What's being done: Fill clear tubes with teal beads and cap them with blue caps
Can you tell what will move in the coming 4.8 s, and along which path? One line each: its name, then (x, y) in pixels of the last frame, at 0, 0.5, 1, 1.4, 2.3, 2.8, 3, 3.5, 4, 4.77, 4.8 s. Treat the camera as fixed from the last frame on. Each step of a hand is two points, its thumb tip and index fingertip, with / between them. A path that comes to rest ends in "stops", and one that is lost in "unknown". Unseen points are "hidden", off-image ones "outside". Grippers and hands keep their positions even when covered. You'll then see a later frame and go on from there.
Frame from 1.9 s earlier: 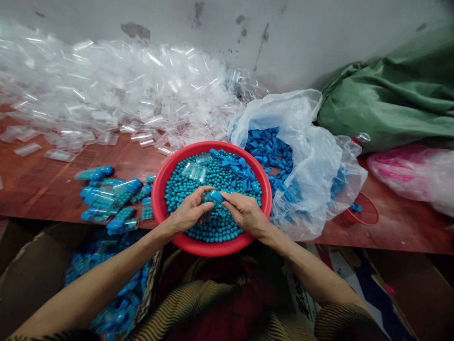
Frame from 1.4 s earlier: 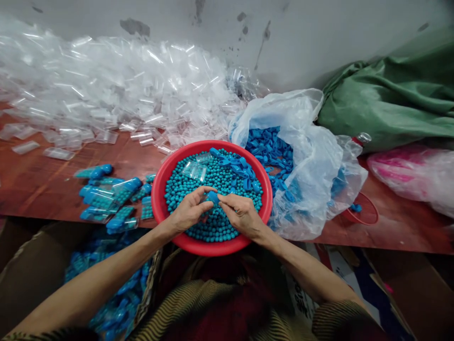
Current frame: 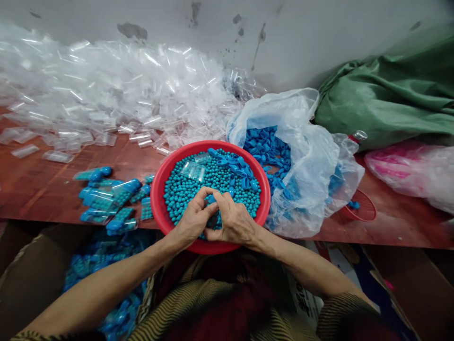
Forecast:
clear tube of teal beads with blue cap: (211, 205) (212, 201) (135, 191) (128, 188) stops
clear plastic tube: (198, 172) (198, 172) (198, 172) (192, 171) (203, 186) (210, 196) (210, 205) (211, 209) (210, 206) stops
left hand: (224, 202)/(218, 199) (221, 198)/(219, 190) (146, 187)/(145, 179) (184, 177)/(190, 171) (191, 187)/(196, 185) (216, 200)/(214, 200) (218, 202)/(216, 202) (223, 207)/(216, 209) (217, 200)/(215, 198) stops
right hand: (205, 226)/(209, 192) (207, 232)/(214, 181) (214, 218)/(208, 196) (197, 180)/(195, 171) (211, 218)/(205, 205) (210, 189)/(208, 190) (212, 204)/(207, 196) (226, 199)/(234, 201) (226, 187)/(225, 187) (220, 200)/(216, 191) (219, 200)/(215, 193)

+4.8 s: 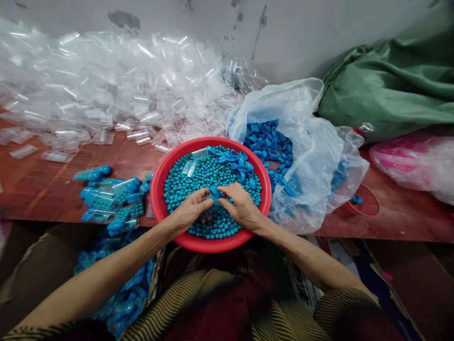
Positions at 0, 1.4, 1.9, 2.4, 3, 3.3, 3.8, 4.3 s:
clear plastic tube: (211, 202) (210, 203) (210, 204) (211, 202) (215, 208) (149, 183) (130, 180) (130, 180)
blue plastic cap: (216, 192) (213, 195) (215, 198) (213, 193) (214, 198) (153, 173) (140, 174) (140, 174)
pile of capped bead-filled tubes: (112, 203) (112, 203) (112, 203) (112, 203) (112, 203) (112, 203) (106, 201) (98, 206)
left hand: (219, 199)/(216, 197) (217, 200)/(218, 187) (217, 199)/(216, 192) (220, 200)/(219, 185) (220, 201)/(221, 197) (159, 177)/(157, 167) (162, 198)/(164, 185) (150, 204)/(154, 192)
right hand: (219, 199)/(214, 191) (220, 200)/(218, 201) (224, 199)/(220, 187) (204, 223)/(210, 183) (205, 223)/(208, 189) (211, 210)/(215, 179) (210, 215)/(202, 196) (200, 190)/(187, 188)

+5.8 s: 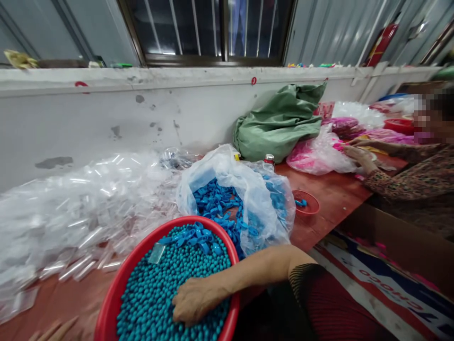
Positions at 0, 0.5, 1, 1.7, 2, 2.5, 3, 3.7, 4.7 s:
clear plastic tube: hidden (182, 273) (179, 295) (184, 298) (180, 316) (169, 327) (158, 313) (150, 313) (167, 308)
right hand: (180, 327)/(190, 318) (175, 274)/(179, 278) (197, 275)/(193, 272) (198, 276)/(191, 279) (191, 305)/(186, 300) (195, 298)/(198, 293) (186, 261)/(184, 266) (181, 274)/(178, 266) (179, 288)/(176, 287)

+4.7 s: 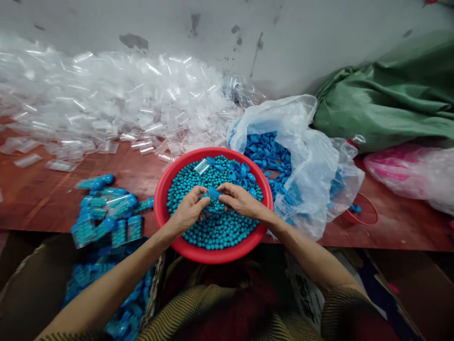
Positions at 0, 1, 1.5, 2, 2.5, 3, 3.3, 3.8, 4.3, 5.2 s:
clear plastic tube: (209, 203) (215, 203) (215, 204) (216, 203) (216, 205) (218, 204) (218, 207) (217, 209) (219, 206) (222, 205)
blue plastic cap: (214, 193) (220, 194) (218, 196) (218, 196) (219, 198) (221, 198) (221, 201) (220, 204) (219, 198) (224, 196)
left hand: (214, 198)/(209, 194) (222, 201)/(220, 190) (224, 201)/(222, 192) (224, 200)/(221, 188) (225, 203)/(223, 190) (224, 203)/(225, 190) (224, 206)/(224, 198) (225, 206)/(222, 199) (228, 203)/(225, 190) (231, 201)/(229, 191)
right hand: (219, 197)/(216, 195) (228, 201)/(222, 199) (227, 203)/(216, 202) (226, 197)/(221, 201) (227, 202)/(225, 209) (229, 204)/(222, 205) (227, 209)/(226, 216) (232, 203)/(225, 192) (212, 230)/(218, 187) (214, 228)/(224, 184)

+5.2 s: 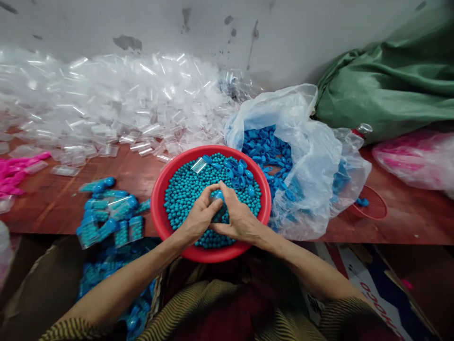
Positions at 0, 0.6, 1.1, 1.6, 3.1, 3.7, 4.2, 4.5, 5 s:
clear plastic tube: (216, 205) (136, 201) hidden hidden hidden hidden hidden hidden hidden
blue plastic cap: (218, 195) (142, 195) hidden hidden hidden hidden hidden hidden hidden
clear plastic tube: (199, 166) (199, 166) (200, 165) (203, 191) (204, 192) (204, 200) (201, 210) (203, 208) (209, 207)
left hand: (224, 200)/(224, 190) (148, 193)/(148, 183) (203, 167)/(203, 161) (207, 194)/(202, 194) (209, 191)/(209, 190) (211, 196)/(208, 198) (212, 200)/(212, 203) (214, 203)/(213, 201) (219, 207)/(216, 199)
right hand: (210, 228)/(217, 183) (216, 222)/(210, 203) (217, 221)/(211, 208) (217, 222)/(211, 210) (204, 164)/(203, 163) (221, 186)/(224, 182) (231, 194)/(225, 193) (233, 197)/(227, 190) (233, 202)/(230, 199)

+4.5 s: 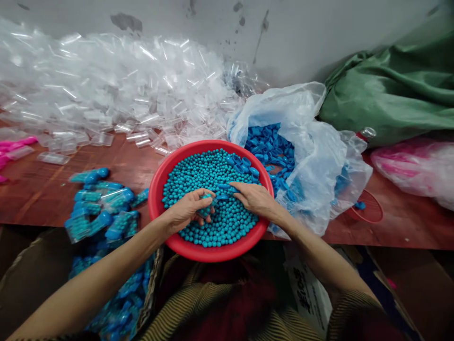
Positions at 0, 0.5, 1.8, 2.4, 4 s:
clear plastic tube: (206, 205) (212, 204) (209, 205) (213, 204) (127, 196)
blue plastic cap: (228, 189) (227, 196) (213, 196) (217, 196) (141, 192)
pile of capped bead-filled tubes: (103, 212) (103, 212) (103, 212) (103, 212) (87, 216)
left hand: (217, 200)/(215, 197) (222, 204)/(218, 196) (216, 201)/(218, 191) (223, 201)/(220, 189) (131, 188)/(130, 178)
right hand: (235, 194)/(229, 187) (235, 199)/(232, 196) (221, 204)/(215, 206) (226, 194)/(220, 178) (221, 194)/(219, 195)

